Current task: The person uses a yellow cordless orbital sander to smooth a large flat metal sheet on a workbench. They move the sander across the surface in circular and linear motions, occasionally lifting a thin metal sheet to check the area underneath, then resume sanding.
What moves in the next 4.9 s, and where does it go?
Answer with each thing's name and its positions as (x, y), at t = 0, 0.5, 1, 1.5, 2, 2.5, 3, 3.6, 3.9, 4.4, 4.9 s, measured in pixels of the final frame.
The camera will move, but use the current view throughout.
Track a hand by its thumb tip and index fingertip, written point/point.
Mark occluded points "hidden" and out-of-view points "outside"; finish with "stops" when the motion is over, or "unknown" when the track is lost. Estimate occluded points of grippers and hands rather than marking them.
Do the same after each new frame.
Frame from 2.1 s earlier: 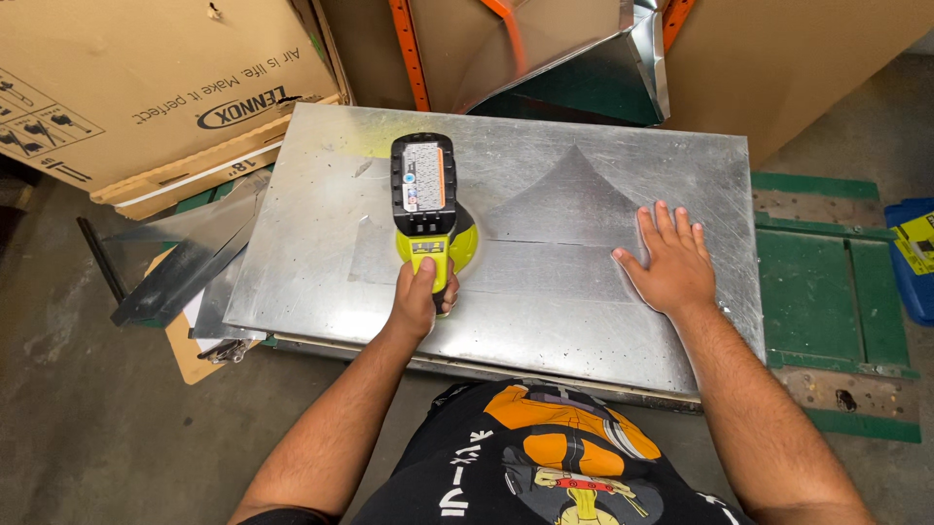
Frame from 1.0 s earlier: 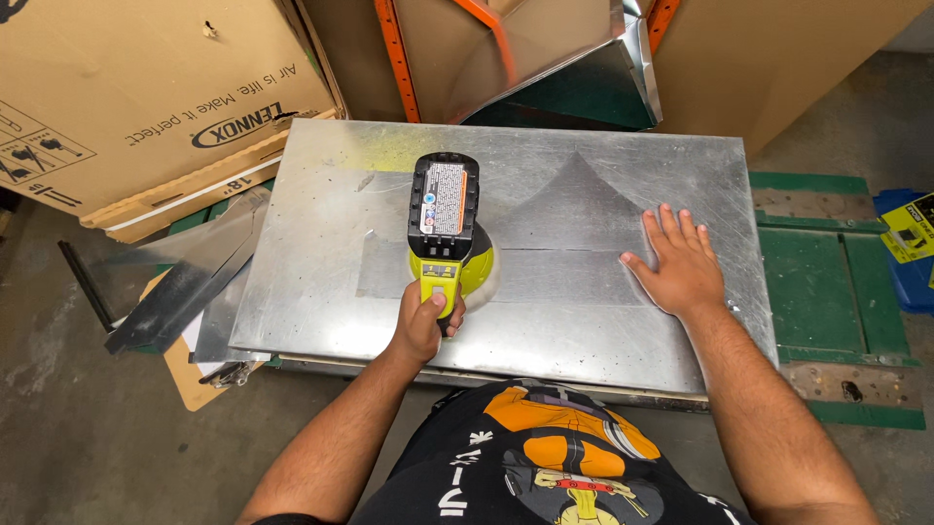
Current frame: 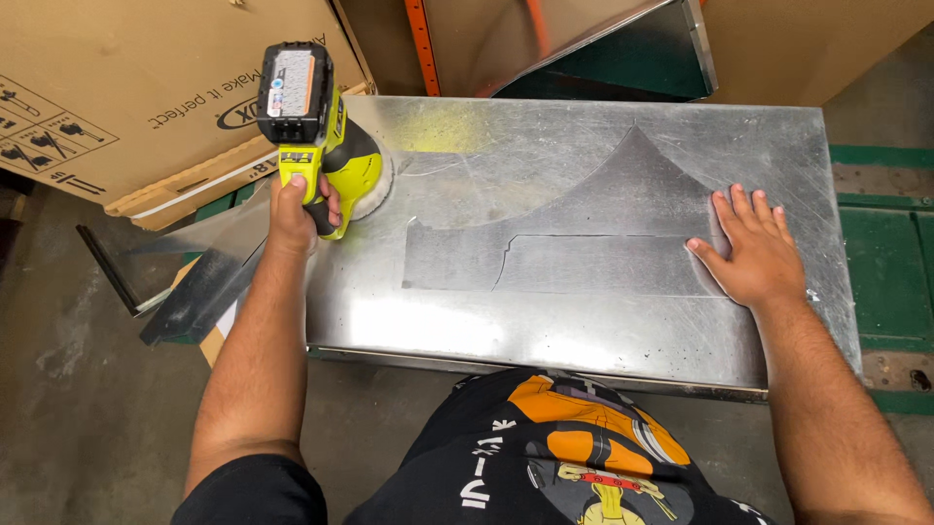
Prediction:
thin metal cutout with curved edges and a peak: (613, 226) (613, 226) (613, 226) (607, 227) (624, 222) (684, 229) (679, 221) (724, 144) (687, 73) (615, 140) (562, 205)
left hand: (304, 177)/(327, 193) (275, 185)/(273, 168) (553, 291)/(553, 258) (551, 282)/(552, 237) (553, 282)/(548, 227) (546, 243)/(543, 182) (582, 178)/(602, 158) (616, 106)/(629, 101) (589, 38)/(610, 21) (584, 190)/(561, 169) (589, 268)/(564, 259)
right hand: (692, 240)/(718, 193) (694, 243)/(731, 189) (675, 191)/(714, 145) (671, 149)/(701, 151) (696, 173)/(702, 169) (749, 206)/(758, 197) (801, 222)/(810, 250) (904, 180)/(863, 199) outside (777, 138)/(759, 144) (655, 171)/(656, 171)

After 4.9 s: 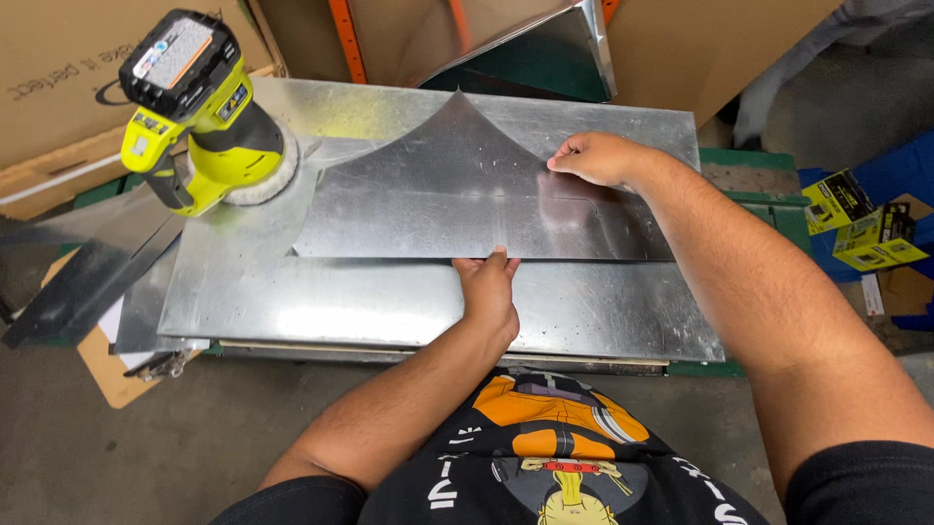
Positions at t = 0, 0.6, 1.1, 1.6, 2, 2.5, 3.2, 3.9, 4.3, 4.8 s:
yellow cordless orbital sander: (209, 117) (209, 117) (211, 115) (268, 109) (523, 181) (553, 205) (537, 210) (517, 178) (480, 123) (503, 157)
thin metal cutout with curved edges and a peak: (474, 197) (467, 222) stops
left hand: (500, 257)/(477, 249) (450, 301)/(411, 300) (209, 164)/(131, 137) (284, 176)/(277, 181) (528, 250)/(516, 239) (445, 219)/(436, 175) (424, 223)/(419, 185) (415, 223)/(416, 187) (411, 226)/(408, 186) (409, 223)/(408, 187)
right hand: (552, 163)/(555, 165) (560, 164)/(574, 150) (560, 205)/(552, 198) (503, 278)/(499, 270) (501, 262)/(515, 218) (557, 252)/(558, 248) (540, 266)/(554, 259) (523, 217)/(539, 227) (474, 160)/(493, 169) (494, 182)/(505, 200)

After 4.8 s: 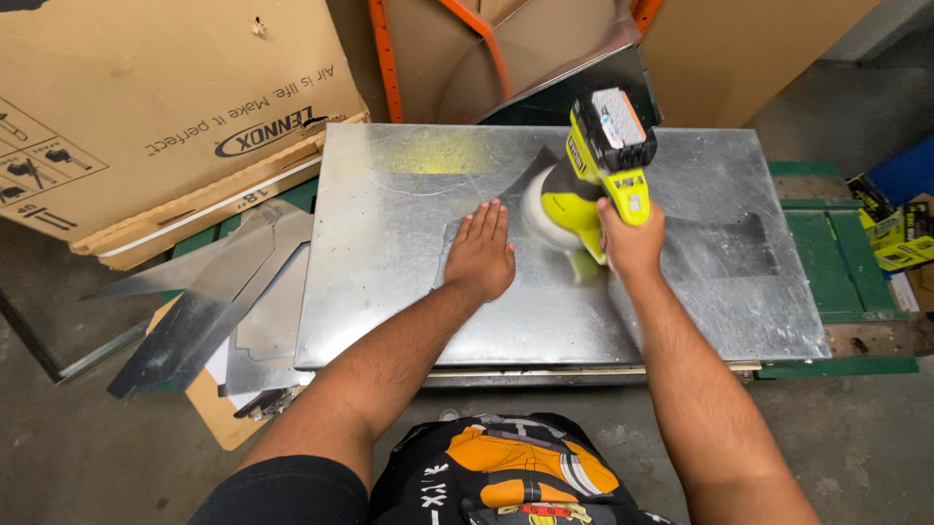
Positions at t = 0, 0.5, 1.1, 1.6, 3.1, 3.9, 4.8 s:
yellow cordless orbital sander: (598, 178) (575, 153) (606, 187) (608, 148) (628, 171) (611, 130) (587, 125)
right hand: (597, 201)/(608, 216) (574, 188)/(586, 199) (602, 222)/(615, 236) (600, 179)/(614, 192) (623, 207)/(637, 220) (606, 165)/(619, 173) (588, 157)/(599, 163)

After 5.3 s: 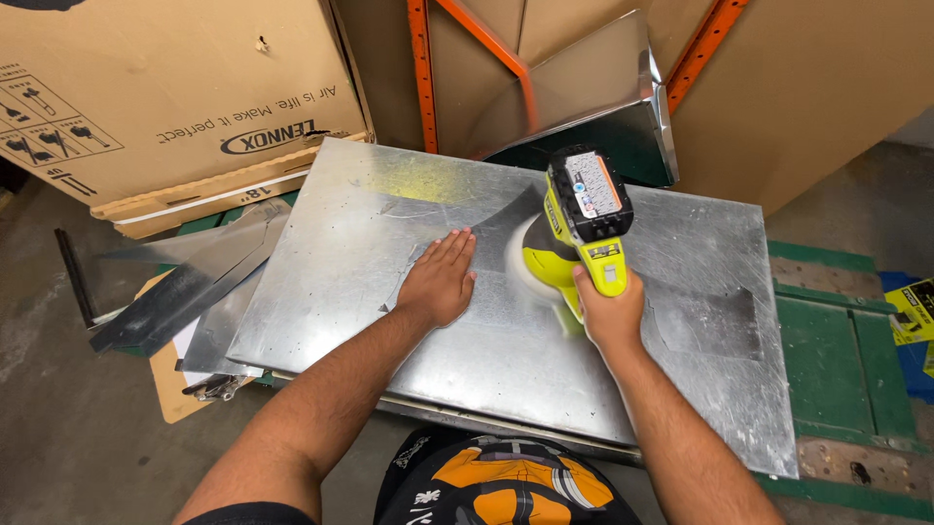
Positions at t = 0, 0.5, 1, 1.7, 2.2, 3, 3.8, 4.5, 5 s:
yellow cordless orbital sander: (578, 233) (546, 184) (600, 241) (567, 193) (574, 250) (608, 259) (602, 242) (561, 233) (637, 280)
right hand: (573, 270)/(587, 285) (537, 220)/(553, 230) (591, 276)/(605, 293) (559, 232)/(576, 245) (565, 292)/(581, 305) (592, 294)/(608, 309) (593, 277)/(609, 287) (552, 276)/(567, 284) (625, 318)/(640, 334)

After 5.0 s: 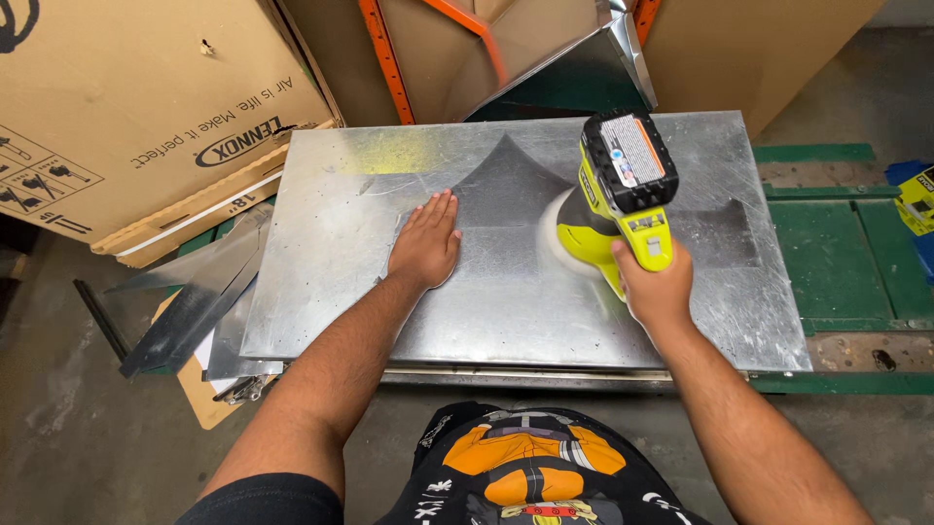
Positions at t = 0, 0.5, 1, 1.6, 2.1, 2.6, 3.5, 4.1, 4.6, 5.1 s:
yellow cordless orbital sander: (616, 204) (548, 198) (577, 179) (550, 201) (563, 178) (554, 214) (595, 211) (575, 165) (638, 218) (573, 180)
right hand: (610, 244)/(628, 258) (551, 241)/(570, 250) (578, 222)/(595, 234) (554, 246)/(574, 252) (567, 224)/(584, 230) (557, 260)/(576, 265) (597, 262)/(616, 272) (564, 204)/(581, 212) (629, 264)/(648, 277) (572, 226)/(591, 235)

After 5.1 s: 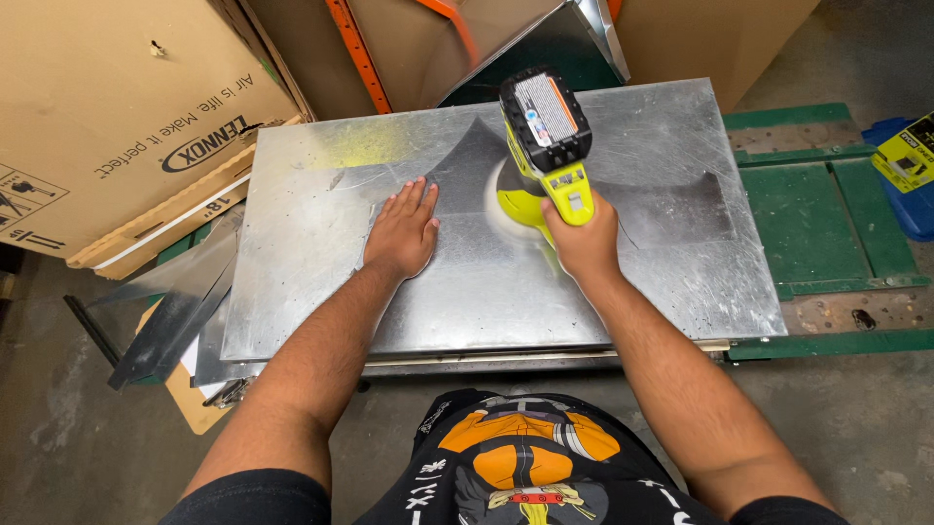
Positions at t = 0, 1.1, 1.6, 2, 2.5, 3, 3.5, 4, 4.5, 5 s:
yellow cordless orbital sander: (541, 157) (536, 179) (623, 164) (617, 191) (541, 147) (621, 175) (554, 163) (651, 165) (575, 180) (650, 167)
right hand: (544, 205)/(564, 212) (537, 226)/(555, 233) (621, 208)/(639, 221) (613, 241)/(632, 254) (542, 196)/(561, 203) (609, 224)/(627, 237) (549, 212)/(568, 223) (634, 215)/(651, 227) (573, 234)/(591, 241) (640, 211)/(654, 222)

